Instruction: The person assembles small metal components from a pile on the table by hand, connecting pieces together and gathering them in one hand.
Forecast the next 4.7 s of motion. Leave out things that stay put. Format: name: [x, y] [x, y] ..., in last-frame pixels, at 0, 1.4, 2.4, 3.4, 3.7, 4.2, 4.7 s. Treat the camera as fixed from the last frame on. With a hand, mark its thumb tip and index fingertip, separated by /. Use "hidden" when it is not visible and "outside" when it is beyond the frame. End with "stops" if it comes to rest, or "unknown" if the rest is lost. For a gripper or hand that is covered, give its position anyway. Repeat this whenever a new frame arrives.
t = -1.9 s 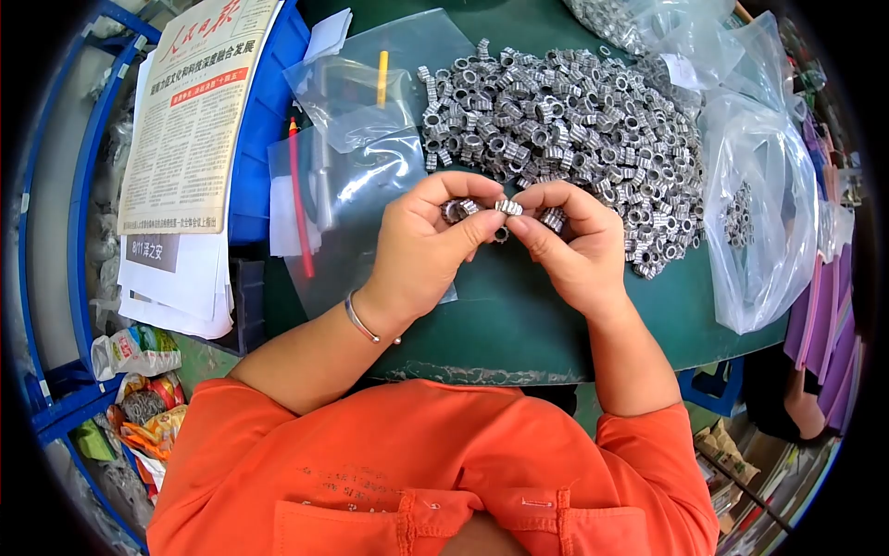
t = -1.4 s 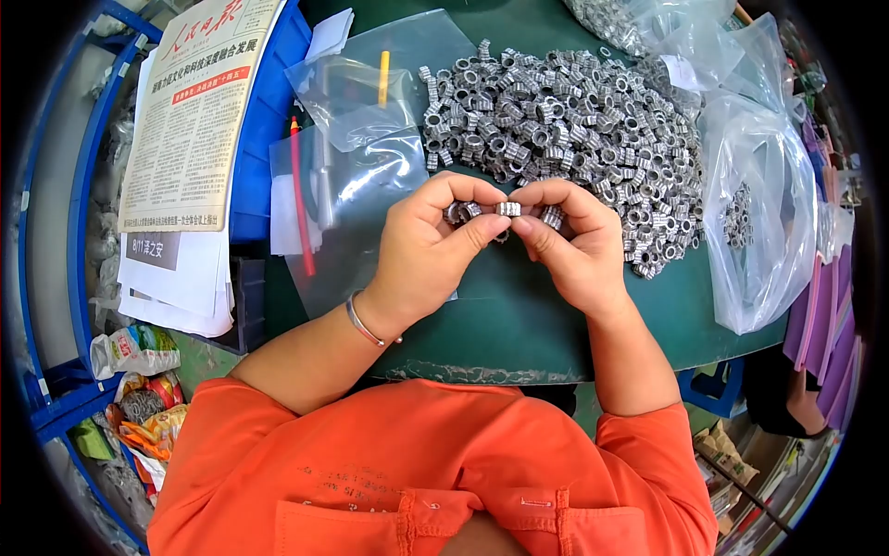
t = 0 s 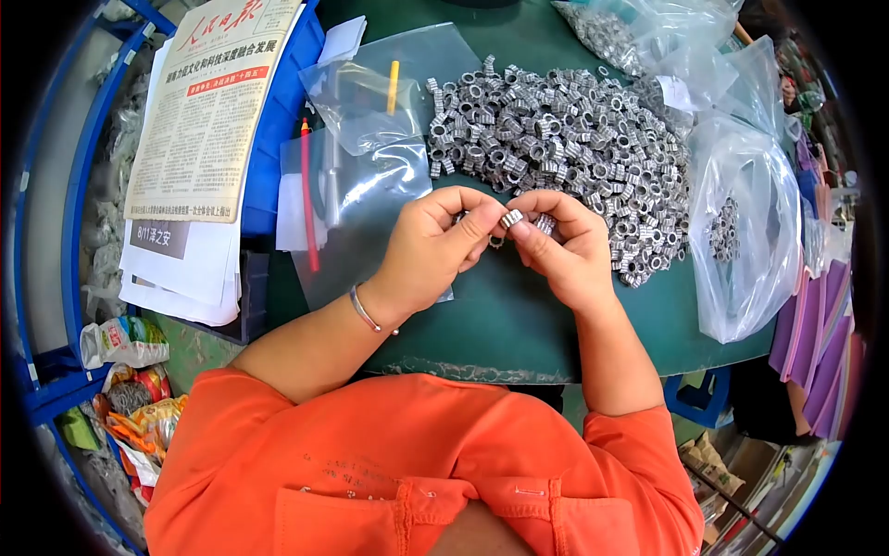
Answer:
small bunch of ribbed metal rings: [460, 218] hidden [466, 211] [466, 220] [464, 219] [473, 220] [480, 222]
handful of ribbed metal rings: [542, 224] [542, 224] [545, 223] [546, 226] [545, 221] [555, 254] [554, 262]
ribbed metal ring: [496, 240] [496, 240] [496, 240] [496, 240] [496, 240] [502, 236] [485, 219]
left hand: [492, 212]/[496, 216] [489, 208]/[503, 195] [486, 216]/[493, 197] [495, 222]/[497, 204] [497, 225]/[499, 208] [500, 261]/[507, 228] [493, 233]/[487, 211]
right hand: [516, 226]/[510, 206] [510, 227]/[516, 208] [518, 225]/[512, 206] [514, 224]/[512, 204] [520, 223]/[514, 203] [554, 206]/[526, 182] [563, 212]/[516, 187]

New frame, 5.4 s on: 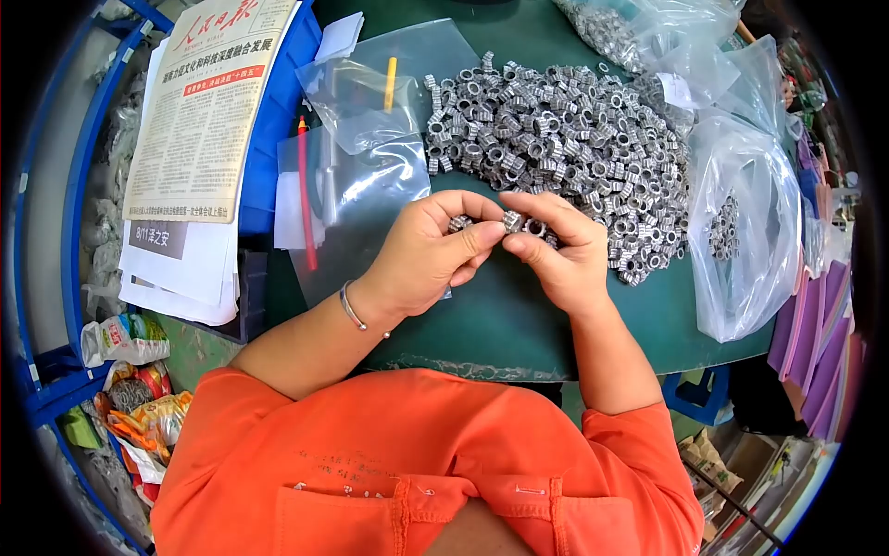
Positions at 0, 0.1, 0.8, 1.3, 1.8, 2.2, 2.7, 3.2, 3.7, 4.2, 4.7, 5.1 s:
small bunch of ribbed metal rings: [460, 224] [459, 223] [459, 222] [459, 225] [477, 210] [472, 202] [454, 214] [463, 201] [475, 213] [474, 209] [456, 202] [487, 215]
handful of ribbed metal rings: [539, 232] [549, 230] [548, 224] [549, 225] [564, 235] [532, 236] [537, 226] [553, 245] [565, 241] [557, 218] [555, 246] [562, 241]
left hand: [496, 222]/[501, 220] [496, 223]/[501, 222] [498, 227]/[500, 217] [499, 235]/[498, 226] [478, 227]/[499, 179] [481, 220]/[498, 171] [492, 223]/[493, 208] [475, 202]/[481, 175] [490, 215]/[493, 197] [488, 216]/[490, 191] [477, 201]/[481, 178] [493, 220]/[495, 203]
right hand: [504, 239]/[505, 200] [514, 236]/[511, 206] [520, 225]/[517, 210] [519, 228]/[515, 212] [568, 209]/[556, 189] [502, 236]/[502, 214] [509, 231]/[511, 212] [539, 210]/[524, 194] [558, 201]/[539, 187] [547, 221]/[544, 207] [546, 209]/[531, 196] [562, 201]/[545, 185]

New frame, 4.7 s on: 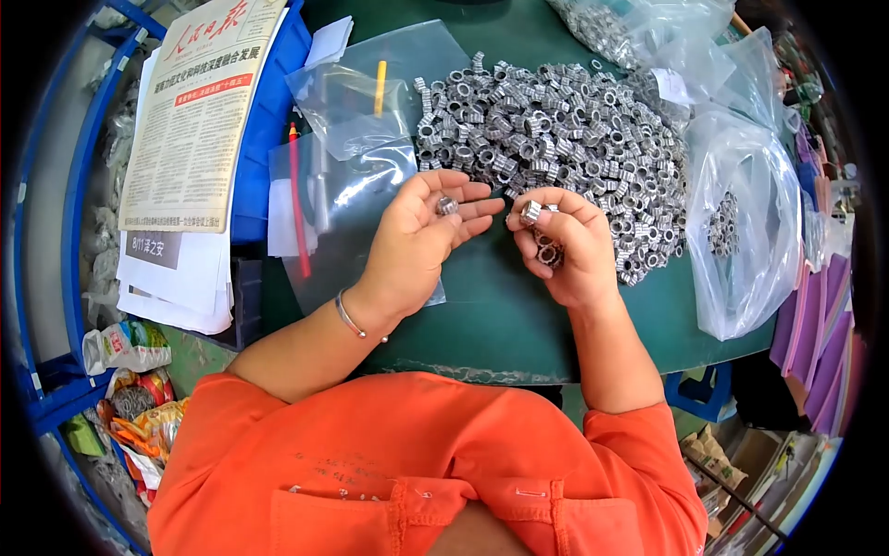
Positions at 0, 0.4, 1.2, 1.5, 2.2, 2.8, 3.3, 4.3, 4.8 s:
small bunch of ribbed metal rings: [446, 206] [477, 219] [492, 218] [493, 219] hidden hidden hidden hidden hidden
handful of ribbed metal rings: [547, 249] [554, 244] [560, 240] [551, 224] [558, 224] hidden hidden hidden hidden
large handful of ribbed metal rings: hidden hidden hidden hidden hidden hidden hidden [486, 185] [466, 192]
bunch of ribbed metal rings: hidden hidden hidden hidden hidden hidden hidden [588, 263] [576, 279]
left hand: [467, 205]/[472, 181] [484, 224]/[486, 206] [484, 230]/[484, 200] [483, 234]/[486, 204] [423, 208]/[419, 156] [474, 150]/[442, 91] [558, 194]/[517, 114] [518, 186]/[504, 171] [449, 145]/[472, 138]
right hand: [537, 211]/[522, 199] [554, 203]/[536, 187] [567, 203]/[542, 198] [517, 231]/[516, 212] [530, 223]/[522, 201] [749, 206]/[754, 197] [595, 170]/[600, 155] [581, 276]/[599, 253] [569, 289]/[601, 251]

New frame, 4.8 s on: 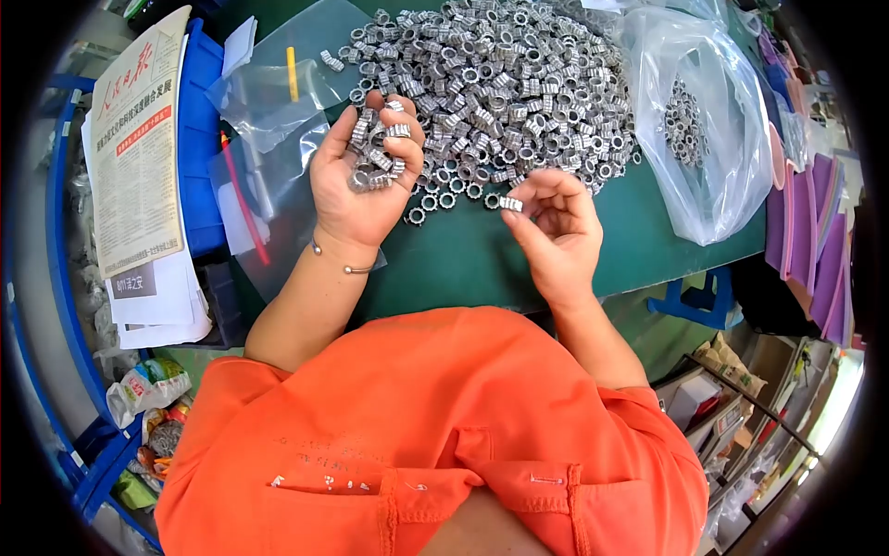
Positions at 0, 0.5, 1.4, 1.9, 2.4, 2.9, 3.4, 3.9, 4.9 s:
bunch of ribbed metal rings: [511, 204] [511, 215] [511, 232] [506, 229] [507, 242] [515, 240] [521, 235] [506, 234] [538, 228]
left hand: [350, 109]/[368, 96] [335, 112]/[351, 103] [344, 113]/[360, 105] stops
right hand: [507, 216]/[532, 171] [488, 213]/[504, 195] [509, 242]/[512, 214] [514, 227]/[507, 210] [519, 224]/[503, 211] [532, 217]/[511, 211] [532, 218]/[518, 211] [498, 240]/[497, 222] [531, 227]/[530, 213]

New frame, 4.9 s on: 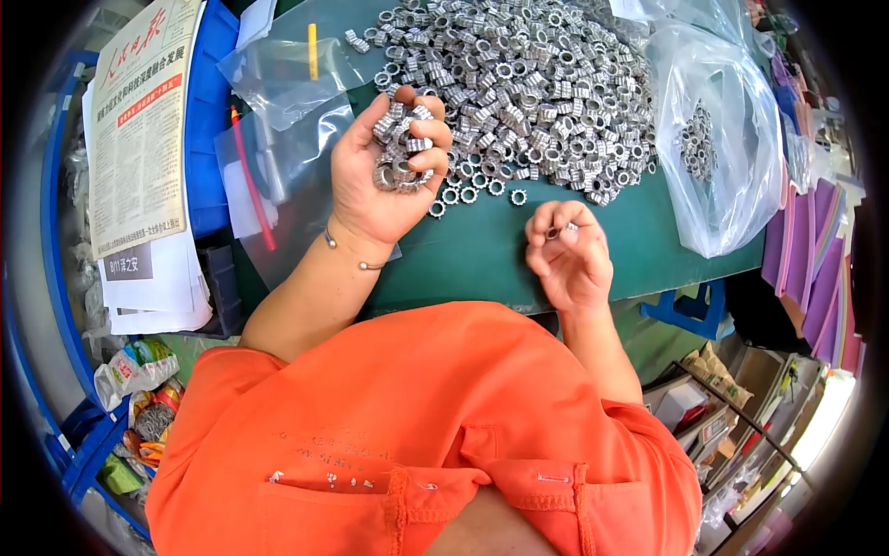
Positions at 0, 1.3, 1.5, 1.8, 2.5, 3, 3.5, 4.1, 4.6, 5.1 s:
bunch of ribbed metal rings: [561, 231] [559, 218] [550, 214] [537, 207] [557, 222] [552, 225] [548, 227] [541, 234] [539, 220] [530, 225]
ribbed metal ring: [518, 197] [518, 197] [518, 197] [518, 197] [518, 197] [518, 197] [518, 197] [518, 197] [518, 197] [500, 211]
right hand: [554, 229]/[554, 215] [528, 205]/[526, 194] [522, 188]/[524, 176] [516, 207]/[526, 194] [556, 210]/[550, 199] [508, 200]/[515, 193] [516, 227]/[534, 222] [517, 239]/[538, 221] [504, 210]/[518, 196] [498, 223]/[515, 201]

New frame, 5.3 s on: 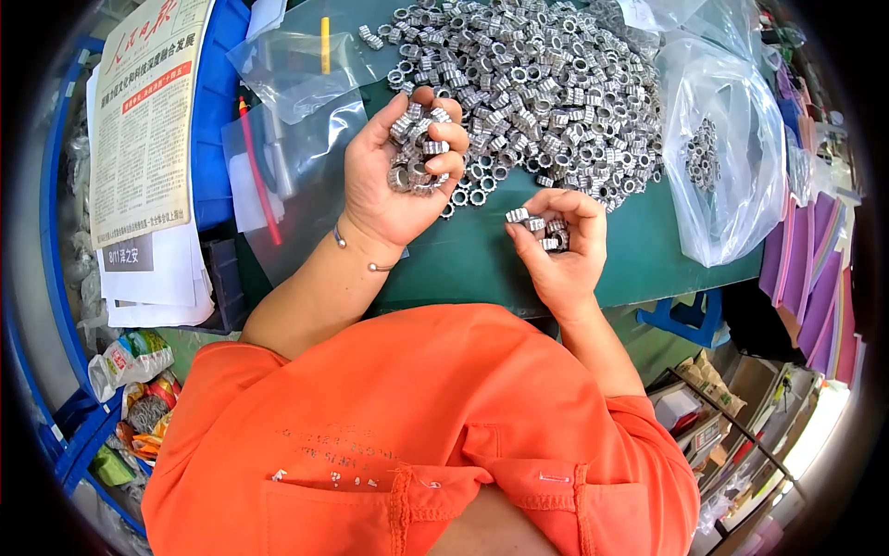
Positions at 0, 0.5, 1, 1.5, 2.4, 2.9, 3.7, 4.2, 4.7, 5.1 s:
bunch of ribbed metal rings: [546, 231] [543, 223] [540, 216] [551, 219] [530, 198] [544, 210] [537, 214] [532, 217] [510, 225] [527, 228]
right hand: [513, 227]/[546, 200] [512, 184]/[510, 176] [508, 207]/[531, 205] [520, 219]/[524, 199] [515, 177]/[518, 164] [514, 206]/[509, 191] [488, 198]/[496, 185] [505, 211]/[520, 197] [501, 218]/[501, 202] [497, 225]/[528, 198]

